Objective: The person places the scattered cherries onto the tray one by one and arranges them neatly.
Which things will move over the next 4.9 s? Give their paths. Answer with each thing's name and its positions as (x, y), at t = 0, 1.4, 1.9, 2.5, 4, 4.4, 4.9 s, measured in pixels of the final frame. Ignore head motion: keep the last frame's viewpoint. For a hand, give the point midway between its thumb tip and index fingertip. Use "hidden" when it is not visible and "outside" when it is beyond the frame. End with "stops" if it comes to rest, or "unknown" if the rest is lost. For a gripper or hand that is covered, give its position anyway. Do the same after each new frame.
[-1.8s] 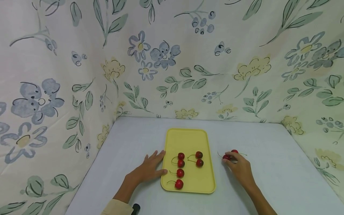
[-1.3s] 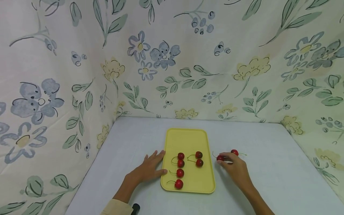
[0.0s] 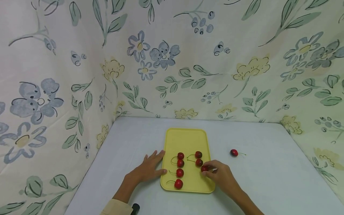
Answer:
red cherry with stem: (205, 169) (200, 174) stops
right hand: (202, 171) (199, 176) (199, 176) (200, 175) (228, 155) (233, 154) (234, 154)

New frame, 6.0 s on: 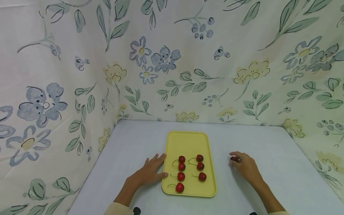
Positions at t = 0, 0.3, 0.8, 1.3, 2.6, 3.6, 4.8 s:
red cherry with stem: (234, 159) (238, 157) (237, 160) (234, 162) (223, 171) (211, 184) (205, 190)
right hand: (231, 160) (235, 159) (235, 161) (232, 162) (221, 172) (209, 187) (202, 193)

